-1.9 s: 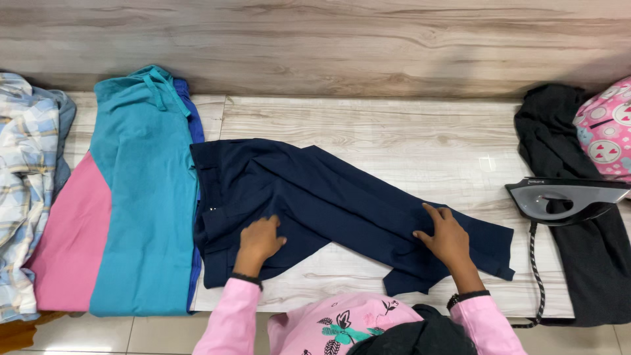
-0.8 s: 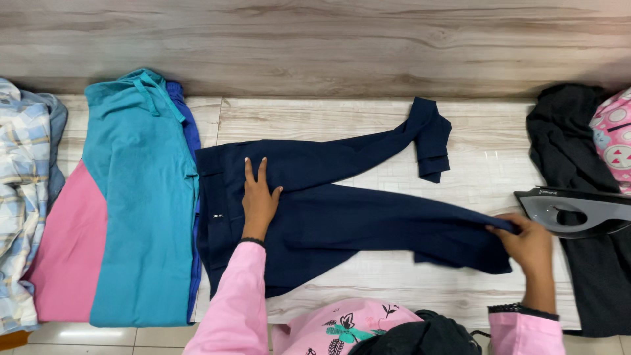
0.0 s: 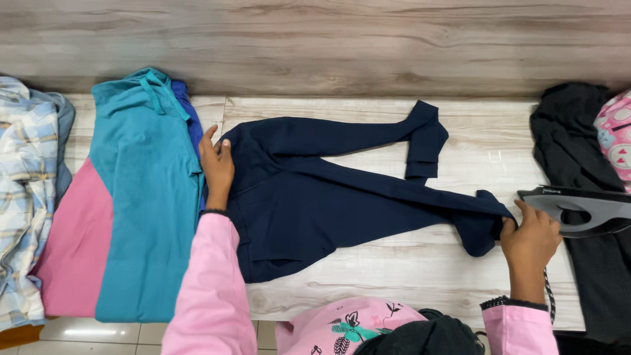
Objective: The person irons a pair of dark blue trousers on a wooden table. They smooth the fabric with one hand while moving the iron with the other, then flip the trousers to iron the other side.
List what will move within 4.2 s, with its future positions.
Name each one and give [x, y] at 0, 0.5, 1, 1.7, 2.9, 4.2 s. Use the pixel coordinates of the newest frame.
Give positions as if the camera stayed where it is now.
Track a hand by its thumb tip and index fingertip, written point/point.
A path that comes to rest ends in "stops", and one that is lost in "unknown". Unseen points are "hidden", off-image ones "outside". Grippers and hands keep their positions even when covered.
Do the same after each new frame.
dark blue trousers: [325, 185] [326, 187] [313, 199] [323, 201] stops
gray and black iron: [576, 211] [576, 211] [576, 211] [576, 211] [574, 202] [370, 224]
left hand: [227, 143]/[216, 130] [262, 256]/[225, 247] [212, 227]/[179, 209] [339, 217]/[325, 185] [339, 240]/[333, 228] [331, 232]/[327, 210]
right hand: [508, 220]/[517, 204] [465, 230]/[483, 201] [485, 224]/[499, 206] [499, 246]/[502, 231] [541, 217]/[568, 211] [363, 213]/[367, 190]

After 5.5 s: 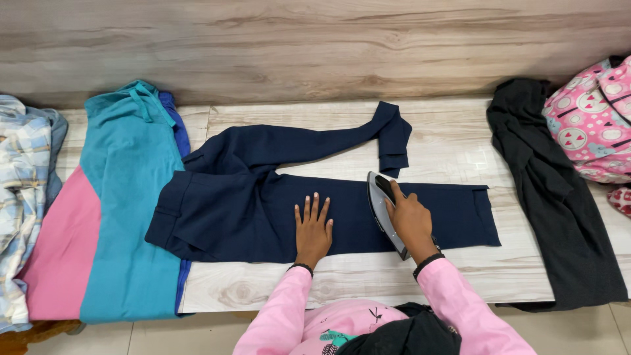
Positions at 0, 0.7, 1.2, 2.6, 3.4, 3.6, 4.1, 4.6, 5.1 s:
gray and black iron: [388, 212] [433, 216] [461, 224] [387, 232] [449, 231] [424, 240] [460, 231] [413, 241] [422, 241]
left hand: [330, 220]/[327, 198] [330, 221]/[327, 200] [330, 221]/[328, 200] [321, 231]/[318, 214] stops
right hand: [385, 201]/[393, 181] [432, 204]/[442, 184] [464, 211]/[477, 192] [385, 230]/[387, 205] [445, 223]/[454, 203] [422, 236]/[426, 209] [457, 221]/[468, 204] [404, 241]/[403, 215] [418, 236]/[420, 211]

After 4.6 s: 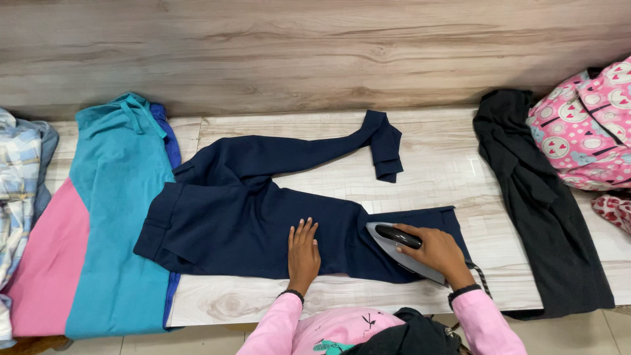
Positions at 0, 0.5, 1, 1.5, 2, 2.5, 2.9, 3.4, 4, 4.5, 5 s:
dark blue trousers: [293, 210] [293, 210] [306, 208] [320, 205] stops
gray and black iron: [406, 248] [415, 249] [452, 243] [479, 239] [395, 227] [329, 225] [336, 242] [332, 236] [320, 239] [306, 236] [298, 242]
left hand: [313, 239]/[316, 224] [315, 241]/[316, 225] [366, 251]/[359, 223] [412, 266]/[416, 240] [344, 240]/[352, 235] [243, 242]/[220, 228] [238, 243]/[203, 233] [240, 242]/[220, 238] [240, 239]/[230, 236] [228, 235]/[225, 239] [229, 235]/[222, 235]
right hand: [396, 249]/[396, 223] [411, 244]/[412, 219] [447, 236]/[456, 215] [477, 234]/[493, 213] [391, 226]/[403, 203] [325, 218]/[331, 197] [325, 240]/[335, 221] [319, 236]/[329, 218] [306, 241]/[315, 223] [294, 239]/[300, 218] [286, 246]/[291, 225]

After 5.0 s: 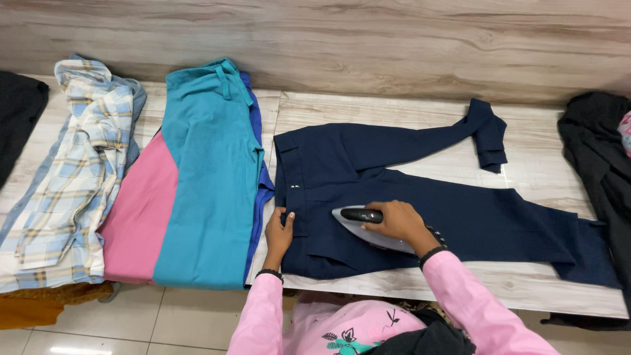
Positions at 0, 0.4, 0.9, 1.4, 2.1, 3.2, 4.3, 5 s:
gray and black iron: [374, 226] [362, 219] [340, 222] [318, 218] [347, 210] [323, 253] [308, 265] [365, 241]
left hand: [293, 213]/[286, 212] [292, 223]/[264, 200] [285, 221]/[270, 204] [285, 221]/[272, 206] [284, 222]/[272, 204] [287, 221]/[276, 205] [281, 220]/[270, 204] [307, 224]/[305, 209]
right hand: [362, 228]/[366, 208] [351, 218]/[358, 201] [332, 225]/[333, 207] [310, 221]/[313, 200] [341, 204]/[351, 184] [319, 264]/[314, 241] [304, 276]/[301, 253] [359, 237]/[364, 214]

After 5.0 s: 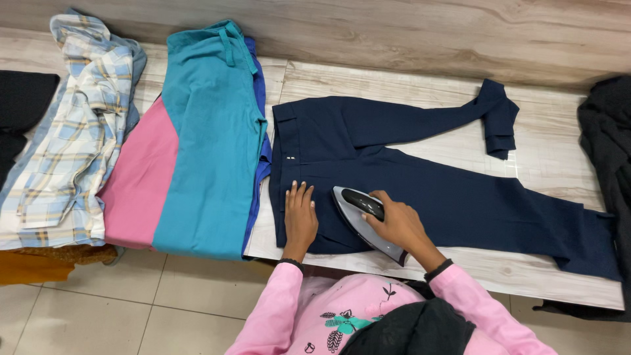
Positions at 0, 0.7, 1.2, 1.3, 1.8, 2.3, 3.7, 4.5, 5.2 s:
dark blue trousers: [401, 174] [401, 174] [401, 174] [401, 174] [401, 174] [401, 174] [401, 174] [398, 184] [390, 186]
gray and black iron: [370, 221] [399, 185] [410, 187] [421, 187] [409, 186] [467, 206] [448, 226] [467, 226] [571, 242]
left hand: [312, 201]/[311, 186] [308, 205]/[305, 185] [332, 202]/[323, 180] [330, 202]/[323, 180] [324, 201]/[318, 178] [321, 202]/[313, 182] [396, 200]/[393, 182] [367, 199]/[369, 179] [430, 209]/[430, 186]
right hand: [365, 216]/[371, 194] [393, 178]/[401, 158] [405, 181]/[414, 159] [417, 178]/[427, 162] [406, 175]/[418, 157] [462, 198]/[478, 185] [439, 229]/[450, 208] [452, 225]/[462, 202] [568, 230]/[589, 219]

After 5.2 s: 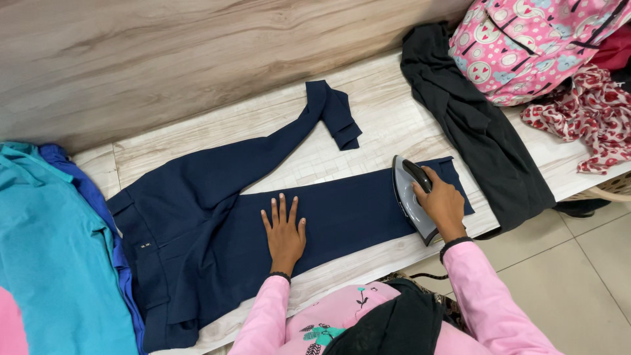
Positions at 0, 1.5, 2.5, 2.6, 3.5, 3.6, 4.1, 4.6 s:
dark blue trousers: [266, 211] [266, 211] [266, 211] [266, 211] [266, 211] [266, 211] [262, 219] [247, 205]
gray and black iron: [416, 196] [447, 190] [446, 107] [447, 111] [435, 114] stops
left hand: [304, 218]/[295, 197] [348, 218]/[336, 194] [361, 208]/[353, 182] [359, 207]/[352, 182] [273, 197]/[267, 184] [242, 202]/[235, 188] [137, 213]/[113, 183] [99, 178]/[91, 170]
right hand: [412, 185]/[425, 167] [445, 181]/[456, 164] [445, 134]/[460, 111] [446, 139]/[461, 115] [425, 145]/[457, 126] [423, 153]/[446, 137] [319, 140]/[297, 116] [346, 109]/[336, 100]

